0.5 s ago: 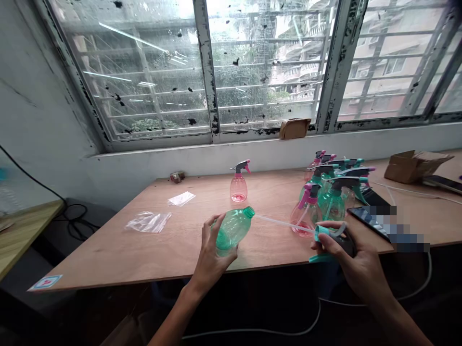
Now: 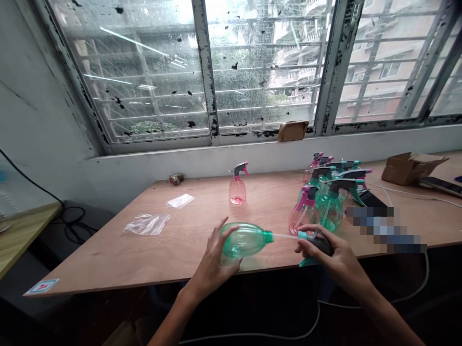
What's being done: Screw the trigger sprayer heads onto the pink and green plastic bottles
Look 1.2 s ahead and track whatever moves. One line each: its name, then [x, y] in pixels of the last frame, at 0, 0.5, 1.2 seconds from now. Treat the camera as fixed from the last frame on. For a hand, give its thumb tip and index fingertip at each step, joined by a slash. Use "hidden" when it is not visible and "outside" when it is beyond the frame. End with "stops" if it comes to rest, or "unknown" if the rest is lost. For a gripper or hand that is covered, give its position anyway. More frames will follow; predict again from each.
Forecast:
teal and gray trigger sprayer head: [315, 245] [281, 243] [283, 243]
left hand: [237, 257]/[238, 227] [241, 255]/[228, 216] [242, 254]/[226, 217]
right hand: [301, 240]/[299, 230] [270, 238]/[268, 239] [272, 236]/[272, 239]

